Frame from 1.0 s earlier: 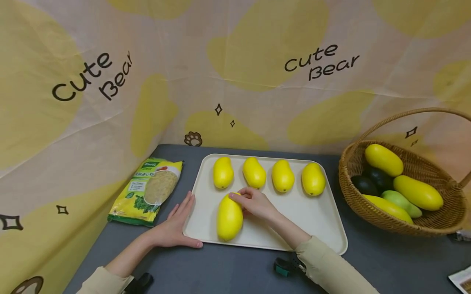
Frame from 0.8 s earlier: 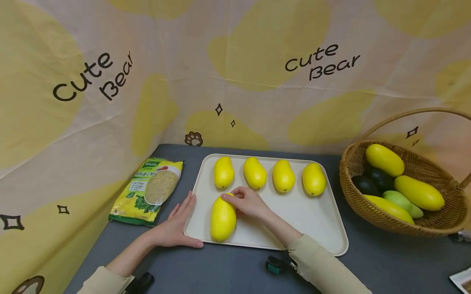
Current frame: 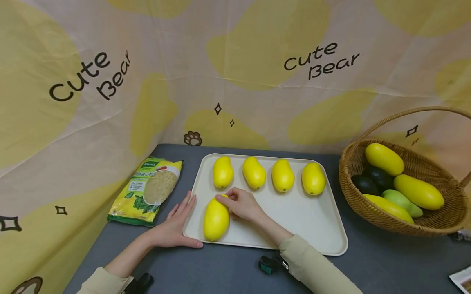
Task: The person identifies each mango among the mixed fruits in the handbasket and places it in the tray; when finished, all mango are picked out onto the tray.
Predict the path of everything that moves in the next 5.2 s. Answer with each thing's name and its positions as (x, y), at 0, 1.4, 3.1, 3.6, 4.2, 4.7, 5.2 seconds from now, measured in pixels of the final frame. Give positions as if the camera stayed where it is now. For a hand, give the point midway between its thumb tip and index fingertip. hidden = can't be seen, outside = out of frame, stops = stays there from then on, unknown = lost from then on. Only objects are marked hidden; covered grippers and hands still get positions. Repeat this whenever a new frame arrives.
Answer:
large yellow mango: (419, 192) (419, 192) (419, 192) (418, 185) (417, 177) (364, 182) (298, 205)
right hand: (217, 200) (235, 196) unknown

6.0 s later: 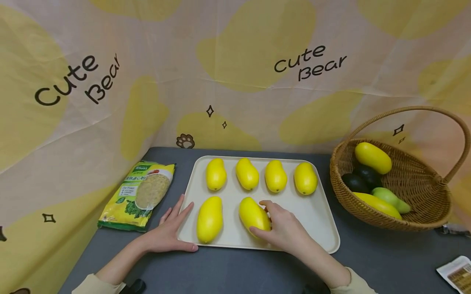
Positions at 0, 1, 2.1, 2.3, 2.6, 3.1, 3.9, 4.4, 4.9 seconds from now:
right hand: (253, 218) (247, 223) (246, 224) (245, 224) (246, 224) (260, 217) (371, 143) (380, 157) (383, 160)

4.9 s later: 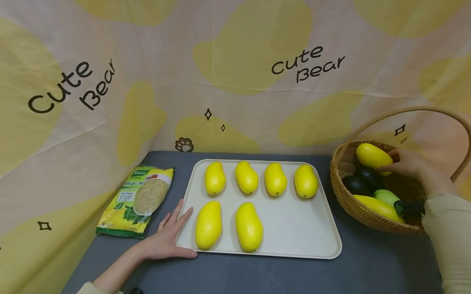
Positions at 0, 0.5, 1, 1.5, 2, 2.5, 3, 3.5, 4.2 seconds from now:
large yellow mango: (375, 158) (380, 151) (389, 154) (339, 189) (295, 218) (286, 227) stops
right hand: (385, 161) (390, 150) (399, 145) unknown

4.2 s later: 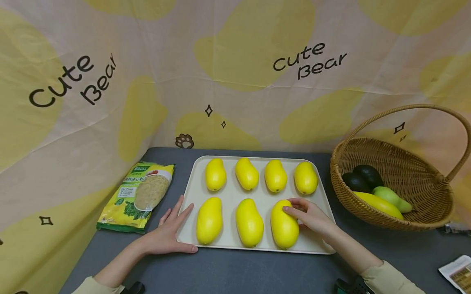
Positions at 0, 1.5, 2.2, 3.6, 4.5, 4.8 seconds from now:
large yellow mango: (379, 205) (379, 205) (379, 205) (364, 175) (331, 208) (330, 216)
right hand: (283, 206) (355, 182) (365, 201) (369, 168) (332, 205) (324, 212)

